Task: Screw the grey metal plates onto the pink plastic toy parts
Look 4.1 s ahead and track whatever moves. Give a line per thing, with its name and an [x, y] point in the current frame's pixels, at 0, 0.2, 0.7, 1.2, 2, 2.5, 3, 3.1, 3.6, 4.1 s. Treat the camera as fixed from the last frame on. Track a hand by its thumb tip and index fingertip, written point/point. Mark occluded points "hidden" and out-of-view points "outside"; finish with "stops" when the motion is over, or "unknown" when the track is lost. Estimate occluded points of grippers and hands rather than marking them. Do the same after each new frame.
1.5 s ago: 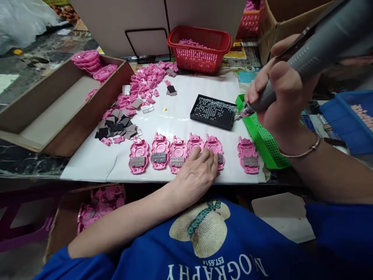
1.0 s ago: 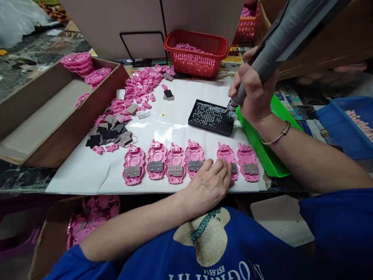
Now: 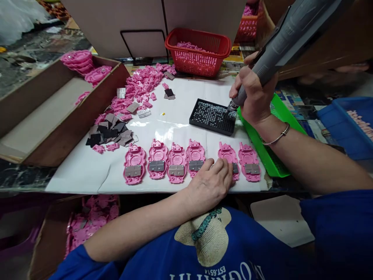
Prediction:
grey electric screwdriver: [283, 44] [282, 46] [286, 44] hidden [348, 106] [310, 112] [312, 101] [313, 92] [291, 27] [284, 37]
left hand: [228, 179]/[232, 165] [229, 179]/[232, 165] [228, 178]/[232, 165] [226, 162]/[225, 147] [238, 182]/[234, 166] stops

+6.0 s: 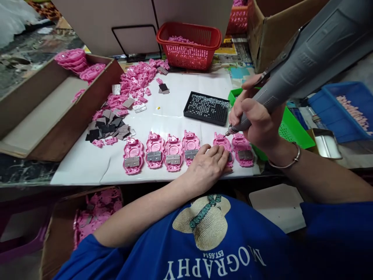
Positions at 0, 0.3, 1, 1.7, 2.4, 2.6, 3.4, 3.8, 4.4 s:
grey electric screwdriver: [297, 68] [300, 73] [314, 58] [270, 20] [263, 32] [260, 31] [267, 77] [261, 79] [270, 60]
pink toy shell with grey plate: [223, 150] [222, 150] [245, 154] stops
pink toy shell with grey plate: [191, 148] [191, 148] [191, 148] [215, 150] stops
left hand: [232, 167]/[228, 151] [233, 167]/[227, 151] [229, 165]/[227, 145] [219, 165]/[220, 152] [221, 166]/[220, 152] [222, 166]/[220, 152] stops
right hand: [238, 102]/[243, 88] [231, 112]/[240, 111] [287, 59]/[289, 40] [228, 51]/[234, 48] [225, 59]/[230, 56] [226, 55]/[231, 52] [223, 99]/[226, 84] [217, 104]/[222, 87] [219, 96]/[221, 83]

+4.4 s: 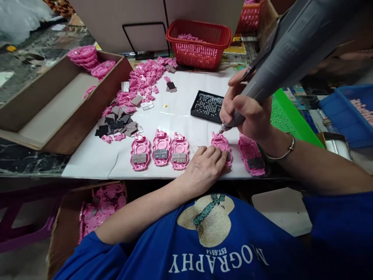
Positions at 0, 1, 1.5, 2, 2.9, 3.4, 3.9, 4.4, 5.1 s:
grey electric screwdriver: [288, 61] [275, 25] [279, 20] [287, 15] hidden [301, 72] [288, 75] [299, 63] [285, 19]
pink toy shell with grey plate: [180, 151] [180, 151] [180, 151] [180, 151] [180, 151] [180, 151] [180, 151] [178, 148] [211, 149]
left hand: [230, 167]/[226, 153] [229, 166]/[227, 153] [230, 166]/[226, 153] [230, 166]/[226, 153] [224, 153]/[224, 153] [230, 166]/[224, 155] [230, 167]/[223, 154] [203, 170]/[200, 153] [215, 165]/[217, 153]
right hand: [232, 96]/[234, 83] [236, 51]/[243, 51] [236, 52]/[243, 50] [244, 43]/[251, 42] unknown

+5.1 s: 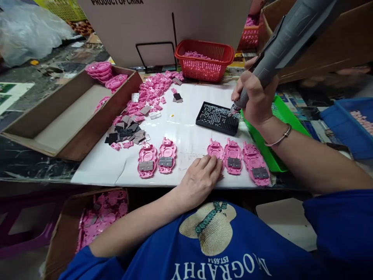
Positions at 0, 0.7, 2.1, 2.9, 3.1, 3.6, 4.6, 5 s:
grey electric screwdriver: [284, 47] [277, 53] [256, 96] [282, 39] [275, 44] [274, 46] [271, 89] [327, 72]
left hand: [220, 174]/[222, 161] [221, 174]/[222, 162] [219, 173]/[222, 161] [223, 175]/[223, 163] [223, 175]/[223, 163] [223, 175]/[223, 162] [222, 174]/[224, 162] [227, 172]/[227, 161]
right hand: [242, 74]/[247, 67] [238, 79]/[245, 74] [217, 119]/[224, 107] [243, 66]/[251, 60] [239, 69]/[248, 66] [239, 70]/[246, 68] [220, 122]/[228, 118] [282, 74]/[277, 63]

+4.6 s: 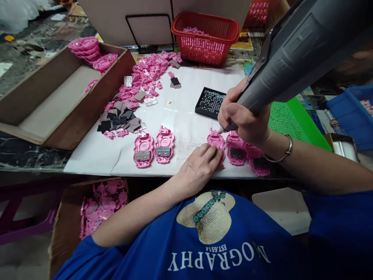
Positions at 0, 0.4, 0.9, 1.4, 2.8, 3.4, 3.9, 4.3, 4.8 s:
grey electric screwdriver: [287, 64] [367, 33] [326, 51] [308, 9] [282, 52] [267, 59] [263, 56] outside [289, 10]
pink toy shell with grey plate: [216, 146] [218, 147] [238, 142] stops
pink toy shell with grey plate: [164, 145] [164, 145] [165, 144] [201, 146] [213, 145] stops
left hand: [221, 164]/[224, 152] [227, 163]/[227, 151] [181, 160]/[184, 145] [199, 160]/[205, 150] [217, 162]/[217, 150] stops
right hand: [222, 106]/[231, 102] [307, 38]/[299, 27] [299, 47]/[309, 27] [251, 48]/[260, 38] [224, 86]/[230, 71] [215, 96]/[223, 79] [209, 105]/[218, 97] [258, 29]/[268, 25] [246, 42]/[253, 42]

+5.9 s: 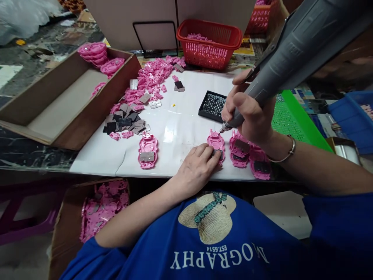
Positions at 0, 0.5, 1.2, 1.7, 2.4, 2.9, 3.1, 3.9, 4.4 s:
grey electric screwdriver: [286, 62] [281, 61] [315, 65] [305, 10] [296, 28] [297, 24] [302, 19] [270, 63] [263, 57]
pink toy shell with grey plate: [216, 147] [216, 147] [245, 137] stops
pink toy shell with grey plate: [148, 151] [148, 151] [148, 151] [191, 149] [213, 147] stops
left hand: [221, 165]/[221, 153] [220, 165]/[220, 153] [179, 160]/[178, 145] [198, 165]/[199, 156] [221, 166]/[220, 155] stops
right hand: [231, 96]/[236, 83] [229, 100]/[233, 88] [309, 50]/[310, 31] [252, 46]/[259, 40] [249, 60]/[254, 57] [246, 63]/[253, 57] [252, 54]/[259, 49] [219, 97]/[226, 82] [213, 101]/[218, 98]

